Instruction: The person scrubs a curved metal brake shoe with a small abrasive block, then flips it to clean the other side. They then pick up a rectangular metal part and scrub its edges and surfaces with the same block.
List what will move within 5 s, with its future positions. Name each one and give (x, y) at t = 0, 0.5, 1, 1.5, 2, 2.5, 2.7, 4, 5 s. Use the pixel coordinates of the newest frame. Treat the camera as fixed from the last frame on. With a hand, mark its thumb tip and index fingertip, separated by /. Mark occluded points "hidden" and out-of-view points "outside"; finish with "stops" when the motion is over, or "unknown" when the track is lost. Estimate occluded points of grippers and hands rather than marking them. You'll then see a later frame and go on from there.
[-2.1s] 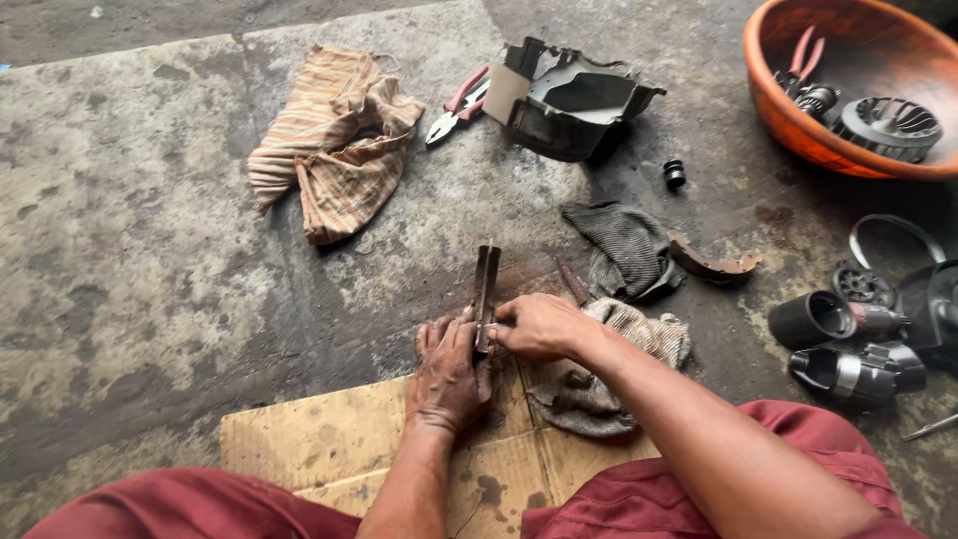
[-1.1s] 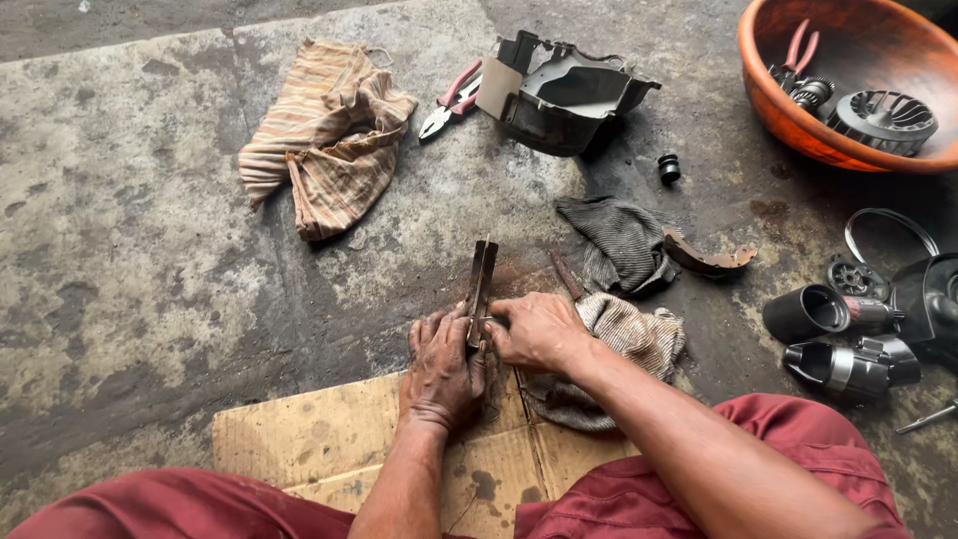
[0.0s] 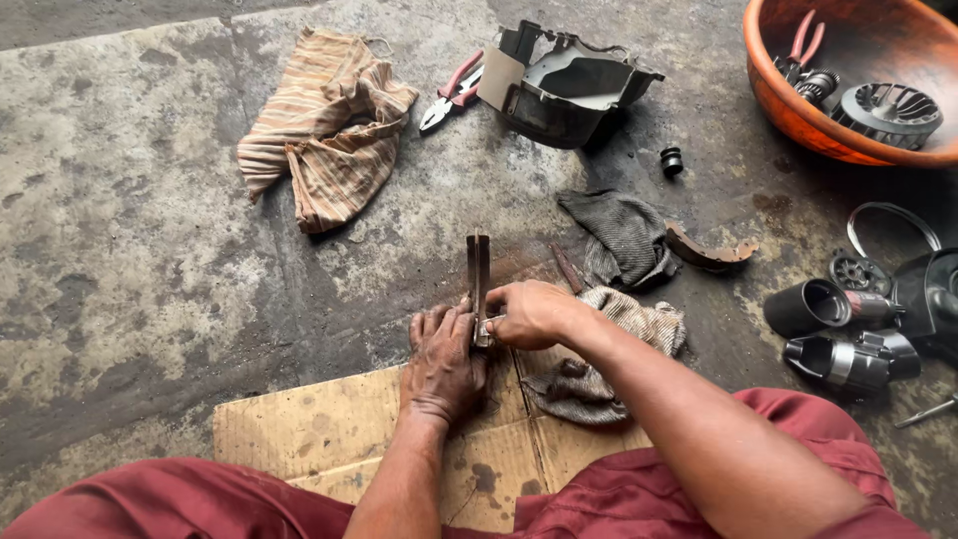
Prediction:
right hand: (490, 332)/(489, 304) (490, 332)/(485, 308) (497, 329)/(485, 308) (500, 332)/(494, 324) (500, 333)/(497, 319) (495, 338)/(489, 314) (499, 336)/(495, 312) (493, 332)/(489, 309) (499, 322)/(498, 316)

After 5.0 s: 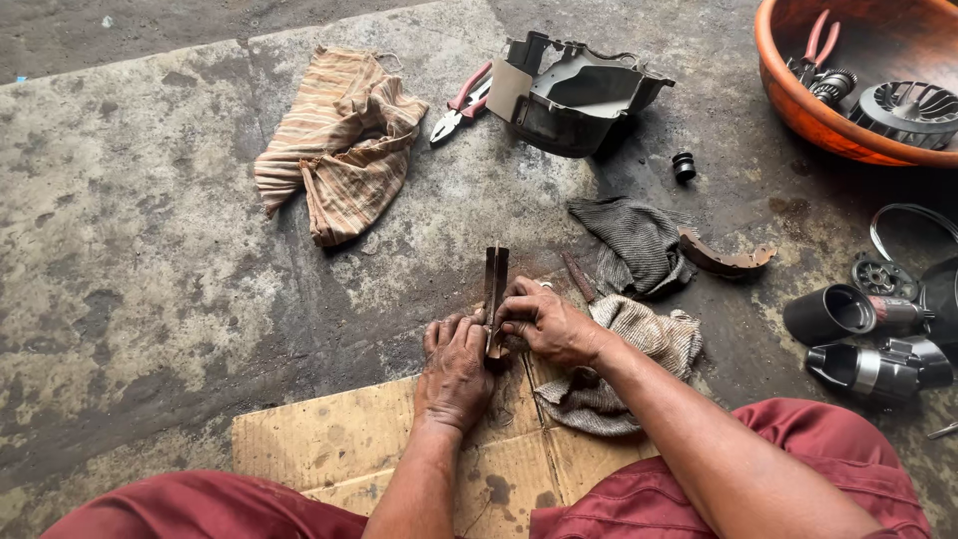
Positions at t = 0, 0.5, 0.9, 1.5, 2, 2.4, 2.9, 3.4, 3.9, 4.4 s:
small abrasive block: (503, 328) (500, 330) (500, 330) (503, 327) (506, 325) (509, 323) (517, 311) (512, 316) stops
right hand: (505, 334)/(503, 328) (505, 335)/(495, 326) (508, 337)/(499, 326) (501, 339)/(495, 330) (515, 336)/(496, 335) (505, 326)/(509, 321) (517, 318)/(519, 301) (514, 312)/(515, 313) (515, 317)/(520, 318) (513, 318)/(508, 307)

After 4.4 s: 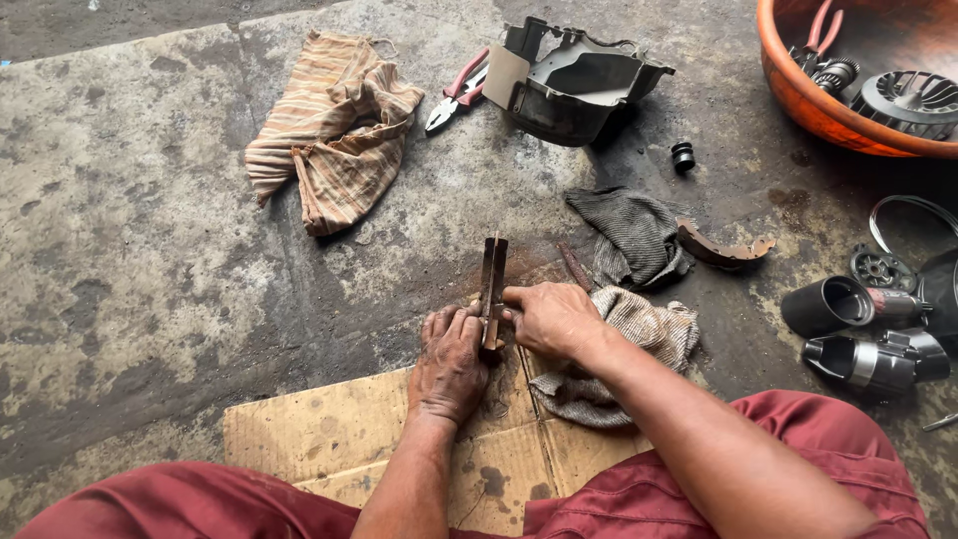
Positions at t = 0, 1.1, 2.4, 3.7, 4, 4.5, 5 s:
right hand: (510, 309)/(506, 298) (523, 308)/(515, 298) (512, 320)/(507, 304) (540, 321)/(520, 316) (527, 321)/(504, 304) (513, 315)/(517, 319) (514, 313)/(515, 308)

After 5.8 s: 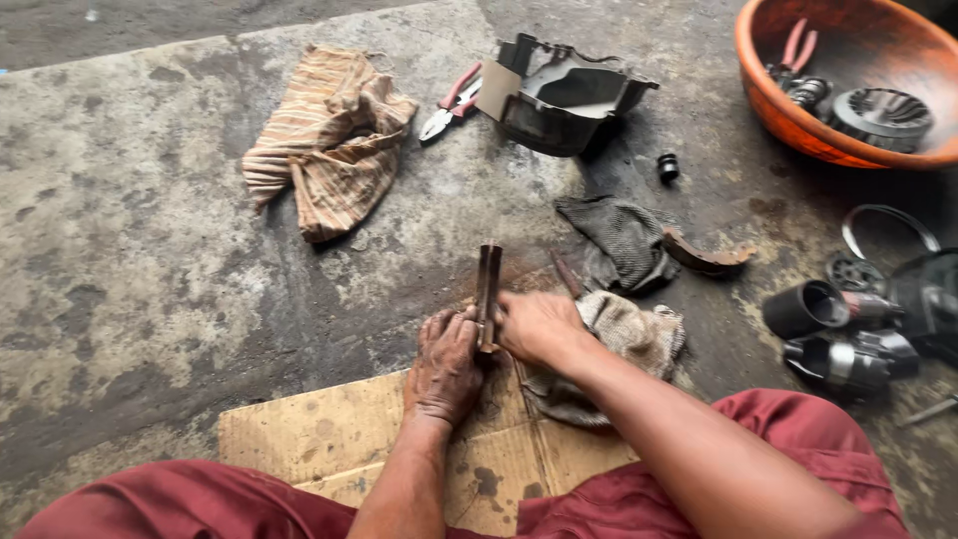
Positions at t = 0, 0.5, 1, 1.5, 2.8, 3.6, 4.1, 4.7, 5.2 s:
small abrasive block: hidden (497, 331) (491, 332) (484, 326) (498, 297) (497, 299) (499, 299) (490, 311) (495, 304)
left hand: (484, 347)/(476, 320) (480, 344)/(477, 313) (478, 340)/(474, 318) (480, 338)/(472, 313) (490, 330)/(478, 302) stops
right hand: (491, 317)/(493, 309) (491, 325)/(488, 310) (493, 332)/(494, 321) (485, 329)/(481, 311) (502, 297)/(510, 300) (507, 301)/(507, 290) (505, 299)/(508, 292) (500, 310)/(498, 304) (497, 305)/(495, 290)

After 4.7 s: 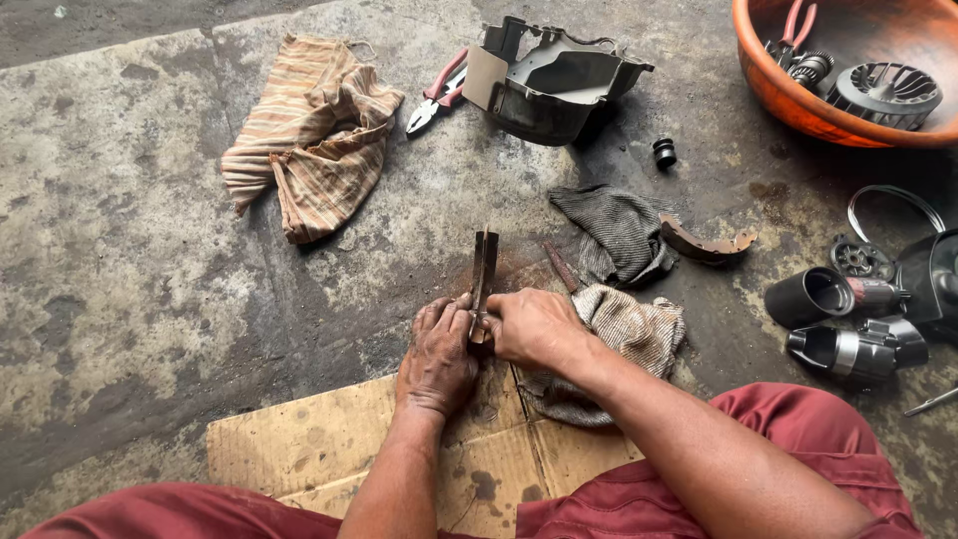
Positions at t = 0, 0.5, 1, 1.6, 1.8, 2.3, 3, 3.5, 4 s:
right hand: (493, 318)/(491, 311) (490, 313)/(487, 297) (500, 316)/(492, 316) (497, 312)/(496, 317) (492, 312)/(493, 325) (486, 309)/(488, 305) (498, 312)/(506, 320) (501, 313)/(499, 311) (496, 314)/(507, 326)

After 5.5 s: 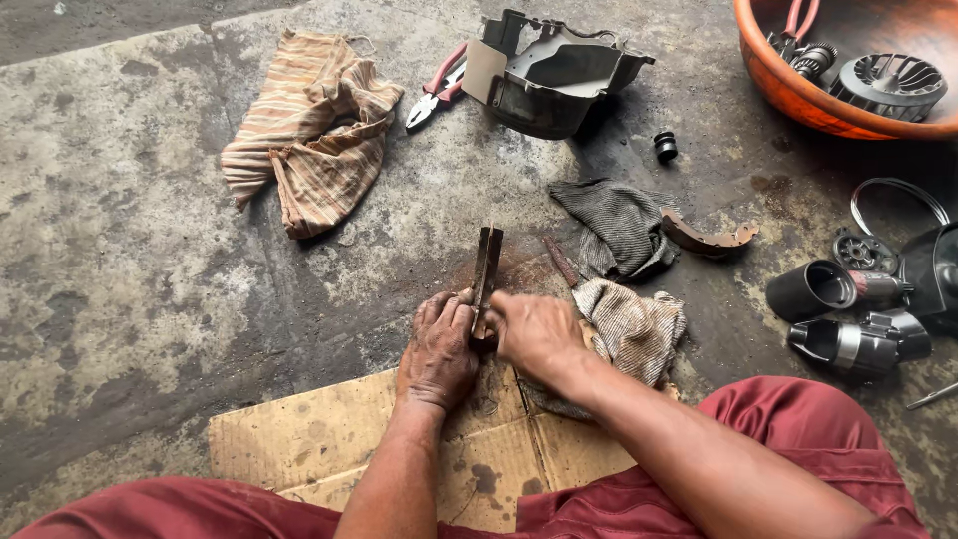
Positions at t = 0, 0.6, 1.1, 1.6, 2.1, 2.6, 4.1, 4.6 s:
right hand: (499, 310)/(509, 321) (494, 309)/(504, 316) (495, 319)/(501, 315) (494, 317)/(505, 323) (513, 324)/(498, 312) (522, 317)/(504, 317) (497, 307)/(497, 310) (487, 316)/(493, 315)

